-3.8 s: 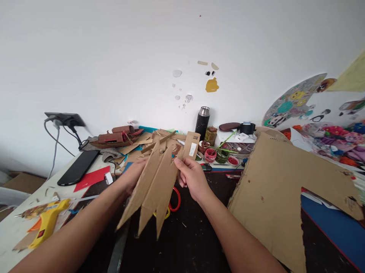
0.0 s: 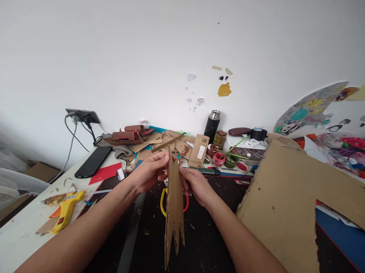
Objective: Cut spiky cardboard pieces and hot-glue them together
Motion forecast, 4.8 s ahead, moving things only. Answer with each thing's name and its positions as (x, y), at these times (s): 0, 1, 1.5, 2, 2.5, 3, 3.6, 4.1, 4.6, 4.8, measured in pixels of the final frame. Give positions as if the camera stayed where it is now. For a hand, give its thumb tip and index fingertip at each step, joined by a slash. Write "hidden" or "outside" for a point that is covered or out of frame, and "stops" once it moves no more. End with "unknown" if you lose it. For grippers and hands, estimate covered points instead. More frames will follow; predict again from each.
spiky cardboard piece: (175, 201) (154, 205) (148, 202) (154, 179) (148, 188) (150, 190) (150, 191) (130, 156) (111, 121) (142, 143)
left hand: (174, 156)/(175, 161) (183, 163)/(177, 169) (172, 191)/(178, 179) (163, 170)/(157, 174) (164, 175)/(166, 177) stops
right hand: (179, 164)/(182, 181) (168, 174)/(174, 181) (170, 174)/(174, 180) (187, 159)/(186, 166) (181, 164)/(181, 172) (179, 166)/(181, 175) (180, 165)/(184, 176) (179, 166)/(180, 176) (159, 189)/(163, 197) (146, 193)/(148, 197)

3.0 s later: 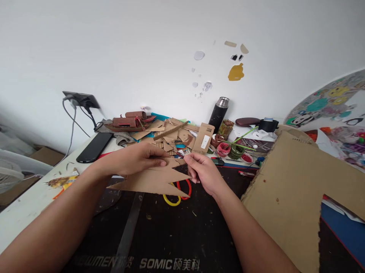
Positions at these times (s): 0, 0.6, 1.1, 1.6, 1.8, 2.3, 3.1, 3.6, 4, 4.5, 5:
spiky cardboard piece: (152, 178) (152, 178) (130, 143) (105, 102) (131, 125) hidden hidden outside (141, 227) (147, 202) (151, 207)
yellow hot glue gun: (67, 183) (67, 183) (67, 183) (67, 183) (67, 183) (67, 183) (66, 177) (125, 150) (128, 149) (133, 149) (140, 155)
right hand: (183, 155)/(184, 164) (183, 154)/(188, 165) (182, 155)/(183, 165) (161, 177)/(165, 185) (147, 180)/(150, 184) (40, 218)/(71, 201) (64, 182)/(73, 183) (139, 147)/(142, 151) unknown

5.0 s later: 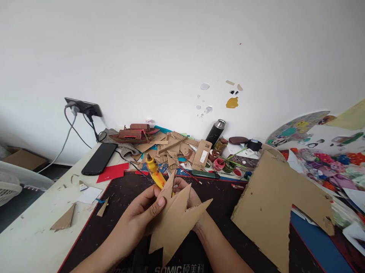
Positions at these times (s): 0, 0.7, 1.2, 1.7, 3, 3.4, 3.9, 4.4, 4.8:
spiky cardboard piece: (173, 220) (164, 231) (155, 235) (123, 215) (123, 215) (127, 223) (141, 208) (161, 194) (181, 191)
yellow hot glue gun: (155, 172) (164, 177) (169, 175) (184, 174) (183, 179) (184, 176) (206, 173) (206, 172) (193, 158)
left hand: (165, 196)/(159, 208) (165, 200)/(159, 214) (153, 209)/(148, 222) (132, 183)/(134, 178) (123, 190)/(119, 187) (137, 206)/(131, 205) (153, 187)/(154, 187) (169, 181)/(168, 182) (180, 175)/(183, 177)
right hand: (171, 190)/(170, 186) (165, 186)/(163, 191) (169, 184)/(163, 188) (184, 179)/(178, 183) (182, 183)/(177, 190) (183, 181)/(180, 191) (200, 178)/(199, 187) (197, 179)/(199, 185) (185, 171)/(184, 171)

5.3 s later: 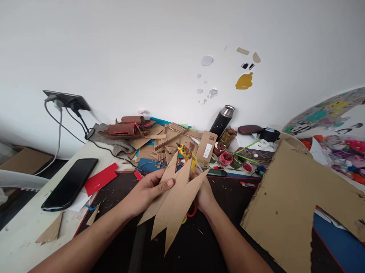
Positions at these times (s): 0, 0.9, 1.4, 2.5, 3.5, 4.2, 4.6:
spiky cardboard piece: (174, 200) (155, 191) (154, 192) (150, 202) (155, 205) (146, 219) (148, 215)
yellow hot glue gun: (188, 155) (188, 164) (190, 167) (174, 182) (182, 186) (181, 194) (182, 197)
left hand: (176, 181)/(180, 178) (161, 171)/(163, 170) (158, 172)/(162, 169) (159, 175)/(157, 181) (161, 182)/(154, 154) (158, 186)/(164, 162) (158, 182)/(160, 162)
right hand: (186, 170)/(184, 170) (175, 179)/(174, 176) (188, 172)/(176, 176) (171, 190)/(160, 195) (182, 190)/(166, 193) (183, 198)/(166, 203) (178, 203)/(168, 207)

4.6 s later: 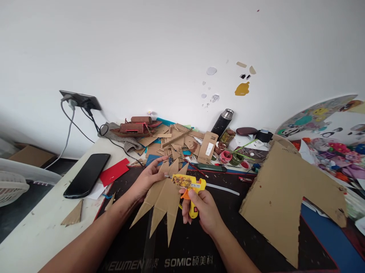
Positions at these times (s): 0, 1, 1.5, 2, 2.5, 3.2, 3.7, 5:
yellow hot glue gun: (190, 184) (180, 192) (191, 178) (191, 171) stops
left hand: (170, 172)/(168, 157) (172, 175)/(170, 157) (173, 176)/(170, 158) (174, 178)/(172, 161) (174, 178)/(172, 161) (174, 177)/(173, 161) (175, 178)/(172, 161) (177, 179)/(173, 163)
right hand: (189, 188)/(178, 194) (179, 200)/(167, 210) (185, 181)/(190, 196) (185, 175)/(189, 190) (183, 175)/(186, 185) (183, 175)/(186, 184) (183, 175)/(186, 187) (185, 177)/(189, 186)

